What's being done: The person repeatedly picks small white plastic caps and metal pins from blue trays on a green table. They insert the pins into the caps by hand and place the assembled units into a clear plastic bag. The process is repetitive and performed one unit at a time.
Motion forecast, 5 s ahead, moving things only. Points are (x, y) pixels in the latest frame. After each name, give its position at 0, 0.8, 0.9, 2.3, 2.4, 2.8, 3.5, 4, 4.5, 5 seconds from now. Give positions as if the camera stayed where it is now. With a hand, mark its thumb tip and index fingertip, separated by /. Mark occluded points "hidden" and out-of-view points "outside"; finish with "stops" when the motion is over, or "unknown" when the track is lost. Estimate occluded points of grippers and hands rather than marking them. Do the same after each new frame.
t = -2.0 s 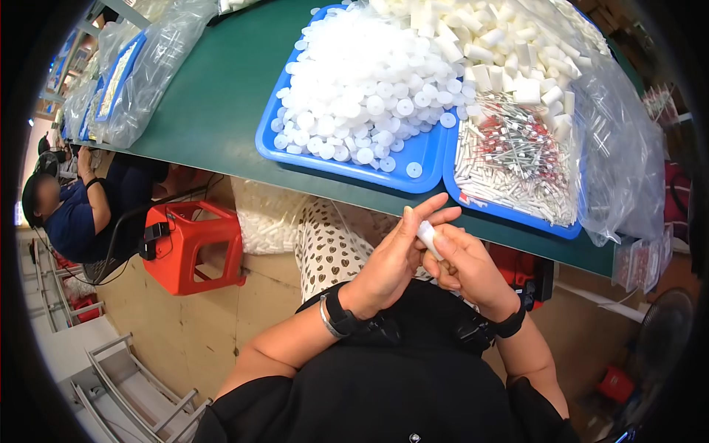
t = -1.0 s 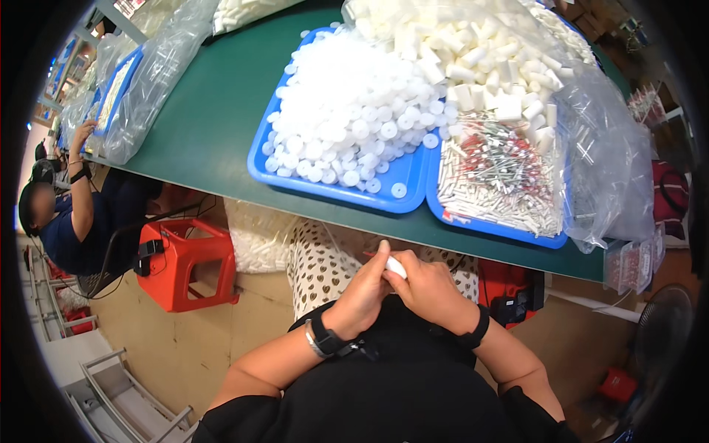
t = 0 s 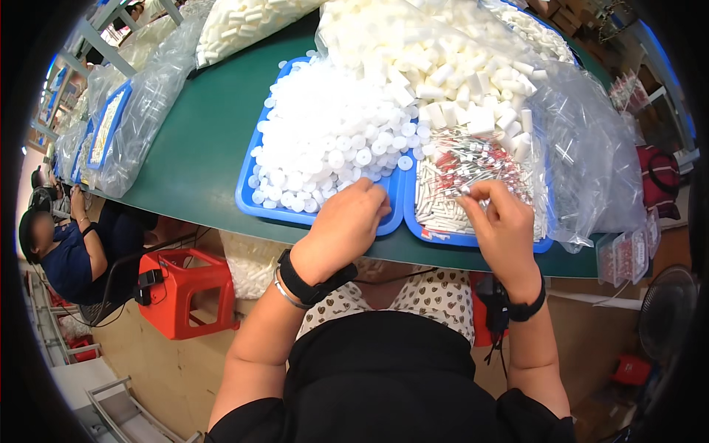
translucent round plastic cap: (385, 223) (396, 243) (395, 243) (415, 251) (413, 249) (396, 241) (385, 228) stops
thin wired pin with white collar: (468, 194) (429, 251) (429, 251) (421, 254) (419, 252) (411, 250) (402, 235) (403, 237) (407, 233) (405, 240)
left hand: (382, 209)/(384, 203) (377, 231)/(402, 234) (378, 232)/(402, 235) (409, 253)/(424, 247) (406, 249)/(420, 243) (383, 239)/(397, 233) (373, 227)/(386, 215) (379, 232)/(390, 218) (381, 226)/(395, 211) (377, 226)/(397, 218)
right hand: (464, 202)/(475, 198) (439, 258)/(443, 250) (440, 259)/(444, 250) (427, 258)/(422, 265) (424, 259)/(419, 262) (444, 215)/(443, 211) (438, 249)/(441, 240) (435, 249)/(437, 240) (437, 211)/(433, 208) (502, 132)/(501, 121)

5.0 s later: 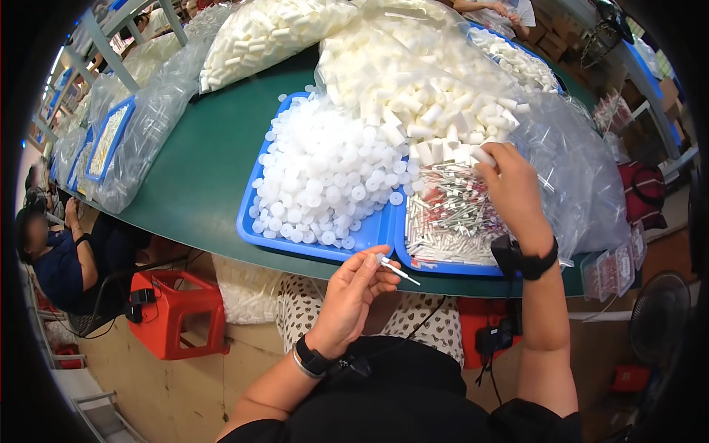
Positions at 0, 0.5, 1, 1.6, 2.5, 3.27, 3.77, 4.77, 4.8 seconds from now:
translucent round plastic cap: (380, 258) (400, 269) (404, 272) (399, 280) (386, 284) (399, 299) hidden hidden hidden
thin wired pin with white collar: (395, 269) (412, 283) (416, 285) hidden hidden hidden hidden hidden hidden
white foam cylinder: (483, 156) (419, 273) (411, 284) (411, 292) (406, 289) (409, 300) (403, 303) (385, 308) (384, 308)
left hand: (369, 257)/(387, 249) (390, 268)/(408, 258) (395, 272)/(409, 263) (408, 289)/(411, 268) (400, 276)/(411, 280) (420, 301)/(432, 270) (390, 280)/(421, 269) (373, 285)/(403, 281) (374, 287)/(403, 286)
right hand: (484, 167)/(484, 157) (427, 290)/(423, 276) (418, 298)/(423, 288) (464, 261)/(466, 254) (436, 302)/(436, 283) (408, 312)/(410, 295) (400, 305)/(403, 292) (387, 305)/(377, 307) (382, 310)/(375, 302)

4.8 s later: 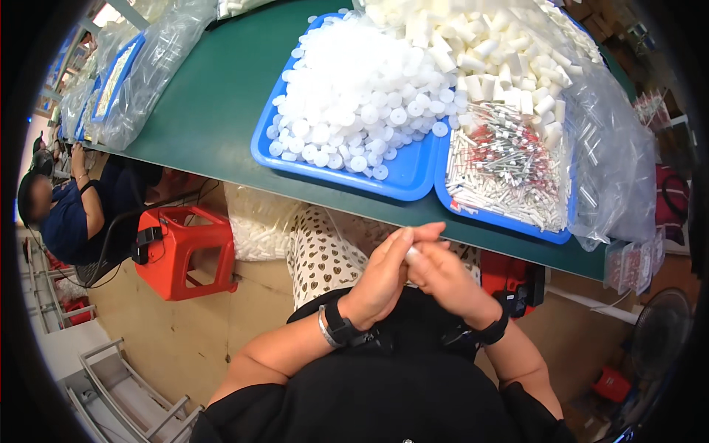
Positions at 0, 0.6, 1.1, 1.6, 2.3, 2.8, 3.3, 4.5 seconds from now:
translucent round plastic cap: hidden hidden hidden hidden (437, 212) (445, 220) (443, 218) (422, 193)
thin wired pin with white collar: hidden hidden (539, 191) (525, 198) (482, 213) (455, 224) (448, 221) (441, 203)
left hand: (404, 227)/(435, 230) (383, 236)/(397, 238) (399, 145)/(407, 122) (418, 142)/(418, 135) (421, 199)/(451, 207) (437, 219)/(453, 215) (433, 216)/(449, 215) (413, 193)/(426, 180)
right hand: (411, 255)/(402, 245) (484, 228)/(485, 221) (541, 197)/(543, 188) (522, 204)/(520, 191) (482, 218)/(479, 208) (467, 236)/(468, 225) (458, 242)/(457, 227) (484, 225)/(489, 219)

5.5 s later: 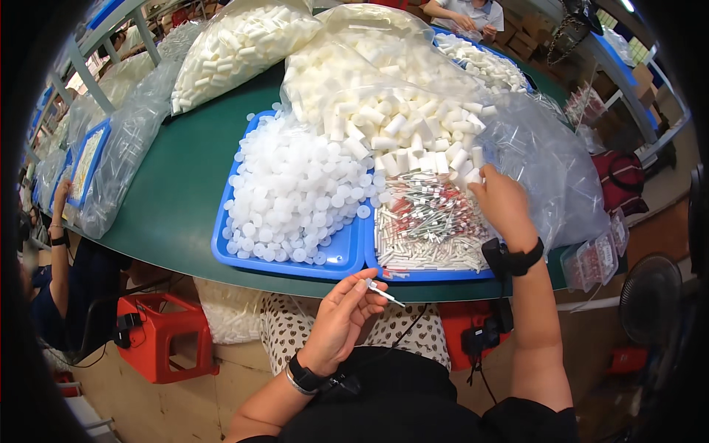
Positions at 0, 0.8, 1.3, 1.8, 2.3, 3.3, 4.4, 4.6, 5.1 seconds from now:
translucent round plastic cap: (368, 284) (388, 299) (394, 294) (389, 303) (369, 303) (367, 308) (365, 303) (365, 302) hidden
thin wired pin with white collar: (382, 293) (399, 316) (408, 303) hidden hidden hidden hidden hidden hidden
white foam cylinder: (473, 177) (412, 295) (404, 305) (398, 310) (386, 311) (385, 306) (377, 301) (378, 302) (372, 303)
left hand: (359, 283)/(373, 271) (385, 302)/(399, 290) (386, 296)/(397, 285) (397, 309)/(398, 283) (383, 299)/(392, 298) (395, 315)/(392, 293) (361, 288)/(386, 272) stops
right hand: (476, 185)/(482, 177) (412, 305)/(411, 294) (401, 310)/(414, 299) (416, 303)/(419, 295) (512, 211)/(511, 204) (402, 315)/(402, 299) (374, 311)/(376, 294) stops

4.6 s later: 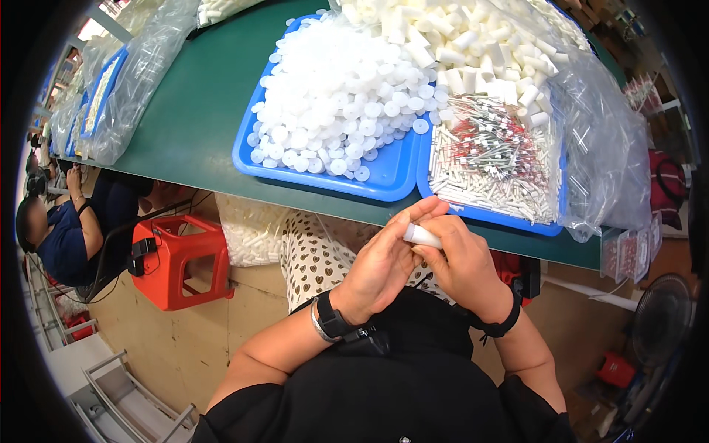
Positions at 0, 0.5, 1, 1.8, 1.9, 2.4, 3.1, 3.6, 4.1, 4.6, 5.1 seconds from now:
white foam cylinder: (424, 236) (417, 236) (416, 240) (411, 251) (411, 255) (404, 249) (402, 250) (395, 260) hidden hidden hidden
translucent round plastic cap: (421, 126) (421, 126) (421, 126) (421, 126) (421, 126) (421, 126) (421, 126) (421, 126) (421, 126) (423, 136) (433, 192)
left hand: (403, 213)/(435, 201) (402, 212)/(438, 205) (399, 212)/(441, 210) (389, 214)/(430, 211) (395, 218)/(435, 220) (394, 225)/(429, 222) (387, 226)/(424, 218) (382, 244)/(387, 222) (398, 196)/(400, 176) (420, 145)/(421, 128) (419, 190)/(437, 177)
right hand: (420, 247)/(426, 225) (416, 248)/(421, 224) (413, 244)/(418, 225) (422, 234)/(399, 263) (418, 237)/(396, 264) (399, 258)/(400, 245) (396, 257)/(392, 249) (387, 263)/(385, 257) (507, 166)/(519, 158) (529, 158)/(534, 143) (512, 197)/(513, 190)

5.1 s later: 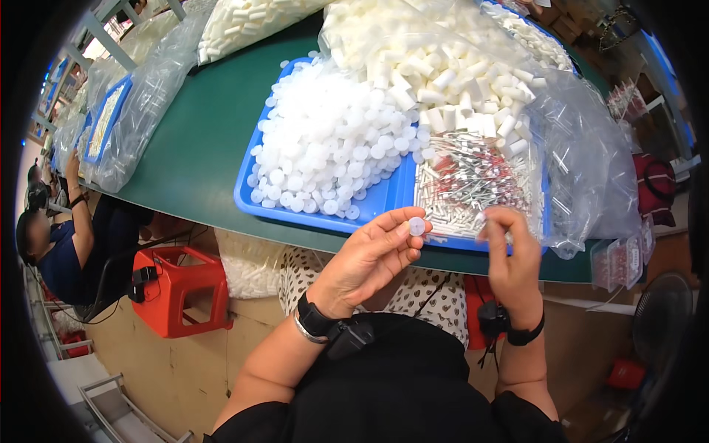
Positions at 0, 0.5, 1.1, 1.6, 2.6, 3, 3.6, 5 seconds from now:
translucent round plastic cap: (417, 226) (404, 241) (404, 240) (407, 244) (412, 253) (399, 250) (390, 225) (417, 245)
thin wired pin with white collar: hidden (439, 252) (431, 260) (436, 255) (418, 257) (415, 266) (411, 237) (422, 248)
left hand: (404, 225)/(421, 212) (393, 238)/(411, 225) (394, 238)/(407, 223) (400, 247)/(412, 230) (403, 252)/(420, 248) (386, 245)/(403, 242) (376, 223)/(391, 218) (410, 244)/(419, 241)
right hand: (491, 225)/(491, 218) (443, 258)/(446, 250) (441, 266)/(445, 258) (442, 267)/(446, 260) (419, 264)/(425, 266) (440, 221)/(433, 213) (453, 264)/(458, 260) (423, 258)/(427, 256)

